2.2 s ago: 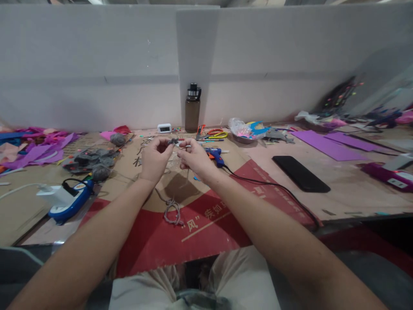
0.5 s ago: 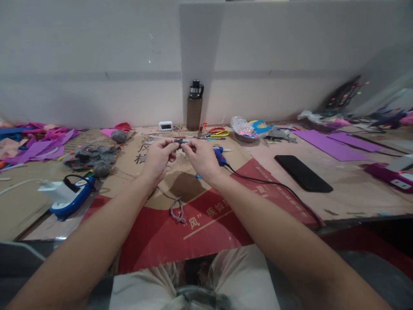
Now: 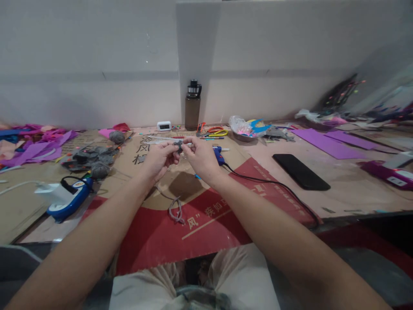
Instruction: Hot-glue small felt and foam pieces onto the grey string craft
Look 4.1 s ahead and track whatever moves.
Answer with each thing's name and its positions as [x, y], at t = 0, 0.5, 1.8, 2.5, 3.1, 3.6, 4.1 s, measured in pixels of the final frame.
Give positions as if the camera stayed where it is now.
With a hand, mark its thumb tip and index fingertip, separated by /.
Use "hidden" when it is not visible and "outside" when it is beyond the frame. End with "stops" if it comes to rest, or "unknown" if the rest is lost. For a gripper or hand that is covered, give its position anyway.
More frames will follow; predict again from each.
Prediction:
right hand: [183, 145]/[182, 145] [184, 149]/[184, 153] [186, 148]/[187, 152] [189, 148]/[186, 148] [185, 148]/[186, 150] [185, 146]/[189, 150] [187, 145]/[190, 150]

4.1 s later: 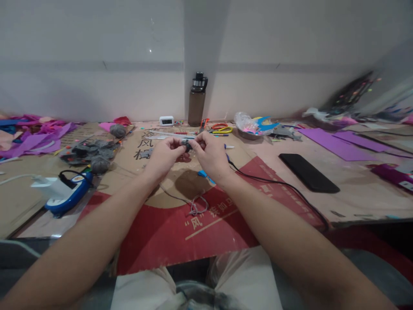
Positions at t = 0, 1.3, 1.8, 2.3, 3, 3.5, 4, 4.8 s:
grey string craft: [187, 146] [154, 124] [163, 132] [164, 136] [166, 135] stops
blue hot glue gun: [225, 151] [212, 147] [211, 127] [195, 129] [190, 134] [190, 134] [190, 134] [214, 148]
left hand: [191, 147]/[187, 146] [155, 124]/[153, 126] [164, 130]/[165, 134] [164, 133]/[166, 137] [165, 134]/[168, 137] [166, 133]/[168, 139] [166, 133]/[168, 138] [168, 133]/[169, 135]
right hand: [191, 141]/[194, 146] [213, 143]/[217, 145] [208, 141]/[206, 134] [190, 142]/[189, 134] [191, 147]/[189, 139] [191, 147]/[190, 139] [191, 147]/[189, 139] [217, 146]/[221, 144]

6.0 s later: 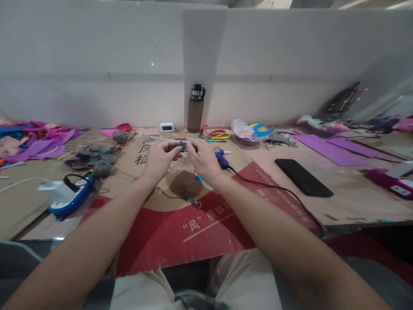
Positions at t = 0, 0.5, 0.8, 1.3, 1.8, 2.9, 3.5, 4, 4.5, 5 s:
left hand: [184, 147]/[184, 144] [184, 147]/[183, 147] [182, 147]/[182, 146] [185, 149]/[186, 146] [181, 147]/[182, 149] [186, 151]/[188, 150] [184, 151]/[182, 152] [183, 149]/[181, 149] [189, 154]/[189, 149] [182, 148]/[181, 151]

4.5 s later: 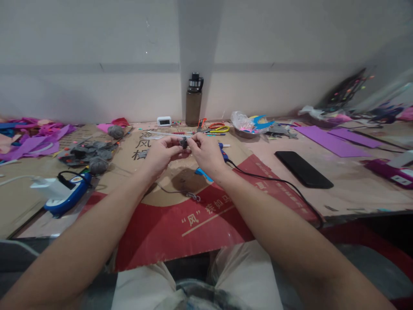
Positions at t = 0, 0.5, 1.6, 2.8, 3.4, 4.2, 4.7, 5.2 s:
grey string craft: [184, 143] [180, 142] [180, 141] [182, 149] [182, 143] [180, 140] [174, 137] [168, 134]
blue hot glue gun: [222, 151] [222, 151] [222, 151] [222, 151] [222, 151] [222, 151] [222, 151] [210, 147]
left hand: [186, 148]/[186, 143] [179, 142]/[178, 145] [182, 143]/[181, 145] [183, 146]/[181, 150] [181, 142]/[183, 145] [179, 141]/[181, 142] [172, 137]/[171, 138] [167, 134]/[168, 138]
right hand: [188, 139]/[190, 146] [183, 144]/[184, 144] [183, 142]/[186, 149] [184, 146]/[186, 149] [187, 142]/[189, 148] [185, 144]/[185, 147] [180, 155]/[179, 160] [210, 151]/[210, 149]

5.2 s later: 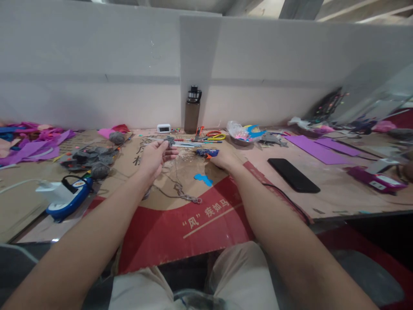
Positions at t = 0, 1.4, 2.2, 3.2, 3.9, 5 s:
grey string craft: [170, 141] [168, 143] [167, 142] [176, 142] [182, 144] [183, 145]
blue hot glue gun: [210, 154] [191, 138] [190, 139] [222, 156] stops
left hand: [170, 141]/[170, 145] [168, 141]/[168, 146] [165, 141]/[168, 146] [174, 144]/[175, 146] [182, 147]/[182, 147] [184, 148]/[184, 147]
right hand: [209, 157]/[209, 156] [192, 151]/[189, 141] [193, 151]/[190, 142] [177, 153]/[188, 145] [188, 145]/[188, 150] [186, 146]/[187, 155]

